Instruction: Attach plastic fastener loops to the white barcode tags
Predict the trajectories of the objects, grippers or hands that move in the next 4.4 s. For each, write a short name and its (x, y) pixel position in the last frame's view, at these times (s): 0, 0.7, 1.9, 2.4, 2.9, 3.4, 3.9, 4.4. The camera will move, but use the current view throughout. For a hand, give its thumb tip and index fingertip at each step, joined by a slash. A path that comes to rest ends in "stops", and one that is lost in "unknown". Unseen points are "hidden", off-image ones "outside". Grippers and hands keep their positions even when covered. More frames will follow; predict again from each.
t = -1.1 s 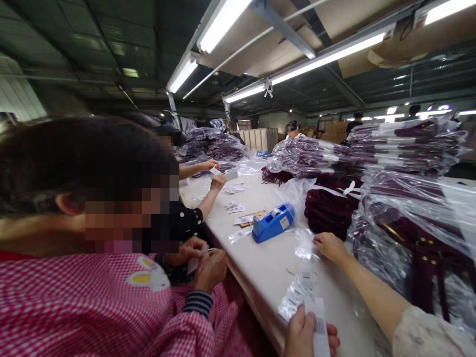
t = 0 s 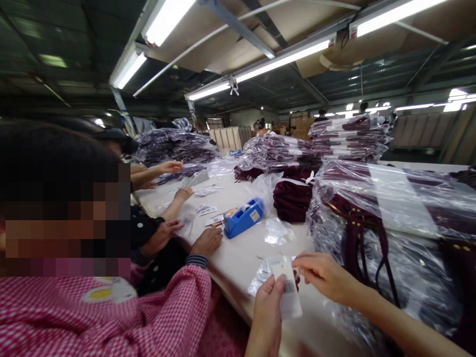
white barcode tag: (286, 289) (315, 256) (314, 243) (329, 279) (334, 289) (325, 284) (322, 291) (321, 292)
small clear plastic sleeve: (283, 278) (299, 289) (305, 301) (313, 303) (330, 299) (328, 300) (324, 310) (320, 314)
left hand: (286, 275)/(294, 273) (287, 282)/(296, 290) (298, 278)/(298, 284) (315, 287)/(314, 293) (333, 293)/(333, 294) (325, 295)/(327, 304) (320, 307)/(323, 317) (318, 305)/(322, 315)
right hand: (300, 269)/(293, 276) (325, 242)/(325, 246) (324, 231)/(325, 236) (329, 259)/(332, 266) (333, 266)/(334, 270) (329, 244)/(327, 261) (328, 263)/(329, 269) (325, 276)/(316, 263)

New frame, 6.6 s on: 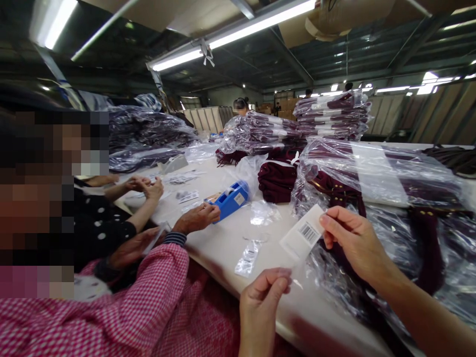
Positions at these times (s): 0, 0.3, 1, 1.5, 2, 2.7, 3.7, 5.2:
white barcode tag: (303, 234) (310, 235) (299, 258) (303, 258) (323, 231) (309, 238) (314, 233) (306, 247)
small clear plastic sleeve: (293, 280) (296, 307) (297, 303) (305, 301) (299, 294) (302, 288) (301, 281) (293, 286)
left hand: (288, 279)/(291, 279) (292, 282)/(296, 282) (297, 279)/(303, 294) (302, 283)/(304, 301) (292, 281)/(296, 278) (297, 280)/(298, 278) (290, 285)/(298, 273) (296, 281)/(282, 273)
right hand: (321, 221)/(320, 227) (324, 221)/(321, 227) (307, 243)/(307, 251) (303, 249)/(299, 250) (331, 222)/(328, 217) (318, 231)/(316, 229) (324, 227)/(321, 225) (311, 238)/(311, 243)

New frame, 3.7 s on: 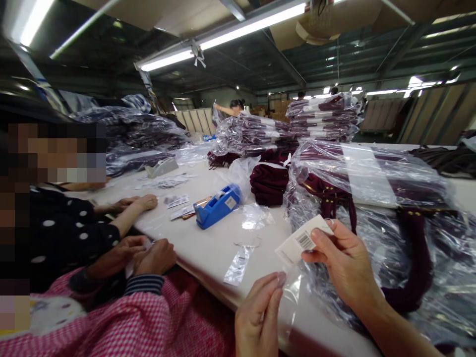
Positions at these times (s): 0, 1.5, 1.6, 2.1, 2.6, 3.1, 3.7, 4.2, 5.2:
white barcode tag: (303, 241) (295, 255) (295, 255) (292, 258) (298, 247) (297, 255) (294, 258) (291, 259) (293, 282)
small clear plastic sleeve: (291, 293) (282, 298) (280, 299) (279, 295) (286, 300) (288, 306) (286, 317) (284, 329) (276, 352)
left hand: (279, 297)/(287, 284) (285, 293)/(271, 284) (286, 293)/(270, 276) (282, 288)/(271, 301) (287, 292)/(266, 278) (290, 296)/(270, 278) (290, 296)/(269, 277) (292, 298)/(272, 278) (288, 299)/(289, 317)
right hand: (313, 234)/(310, 232) (300, 246)/(301, 250) (299, 246)/(299, 251) (297, 247)/(297, 252) (304, 238)/(302, 241) (300, 241)/(304, 248) (295, 246)/(302, 254) (292, 247)/(298, 253) (304, 255)/(319, 256)

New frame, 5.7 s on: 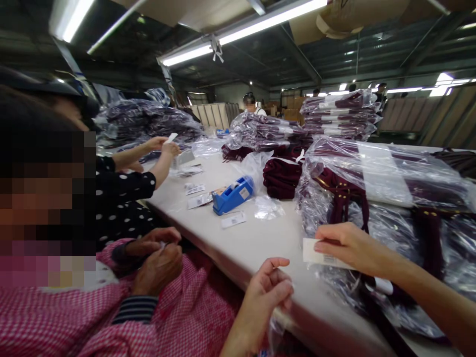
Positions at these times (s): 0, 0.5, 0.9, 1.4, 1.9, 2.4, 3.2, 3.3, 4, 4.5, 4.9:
white barcode tag: (324, 253) (321, 256) (318, 265) (324, 265) (327, 270) (329, 264) (303, 316) (306, 310) (308, 307) (331, 310) (329, 313)
small clear plastic sleeve: (279, 319) (294, 310) (300, 306) (302, 316) (300, 320) (297, 308) (281, 246) (283, 248) (300, 274) stops
left hand: (294, 283)/(290, 264) (301, 287)/(288, 258) (302, 288)/(291, 257) (307, 291)/(292, 256) (308, 288)/(293, 255) (305, 279)/(293, 254) (280, 239)/(274, 240) (281, 241)/(274, 241) (297, 268)/(302, 264) (291, 272)/(294, 260) (293, 275)/(297, 261)
right hand: (316, 248)/(326, 258) (316, 253)/(325, 262) (315, 261)/(325, 271) (320, 261)/(335, 271) (324, 264)/(338, 273) (324, 262)/(335, 270) (303, 311)/(302, 323) (306, 302)/(302, 309) (307, 301)/(300, 304) (323, 295)/(321, 306) (319, 296)/(322, 307)

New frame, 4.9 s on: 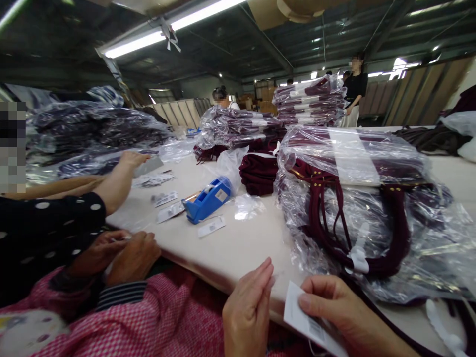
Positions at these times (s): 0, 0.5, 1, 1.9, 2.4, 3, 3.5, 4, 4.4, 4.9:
white barcode tag: (311, 319) (315, 320) (312, 313) (301, 275) (297, 279) (286, 283) (284, 288) (258, 268) (246, 275) (246, 282)
small clear plastic sleeve: (277, 282) (286, 281) (286, 294) (277, 331) (278, 320) (264, 313) (267, 312) (249, 306) (244, 299) (246, 315)
left hand: (273, 284)/(276, 267) (278, 286)/(282, 266) (290, 289)/(298, 309) (285, 301)/(288, 304) (285, 304)/(285, 308) (268, 290)/(269, 291) (270, 289)/(273, 292) (244, 277)/(250, 280) (241, 278)/(244, 276) (243, 279)/(241, 279)
right hand: (300, 303)/(304, 313) (300, 303)/(305, 310) (304, 301)/(303, 312) (297, 270)/(300, 278) (288, 279)/(292, 280) (280, 279)/(278, 279) (278, 283)/(277, 287) (262, 250)/(264, 256) (247, 258)/(254, 265) (246, 258)/(250, 262)

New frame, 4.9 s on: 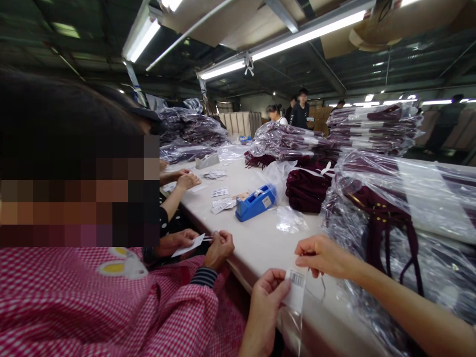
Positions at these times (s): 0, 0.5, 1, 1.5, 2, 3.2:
white barcode tag: (295, 286) (301, 279) (296, 272) (291, 253) (296, 267) (300, 263)
small clear plastic sleeve: (294, 318) (294, 314) (284, 296) (271, 243) (280, 254) (288, 250)
left hand: (294, 281)/(289, 281) (292, 280)/(289, 284) (285, 263)/(290, 264) (285, 255)/(281, 248) (283, 251)/(278, 242) (308, 276)/(316, 288)
right hand: (299, 263)/(301, 268) (305, 261)/(306, 265) (303, 256)/(308, 262) (301, 259)/(305, 266) (303, 275)/(311, 280) (310, 276)/(308, 267)

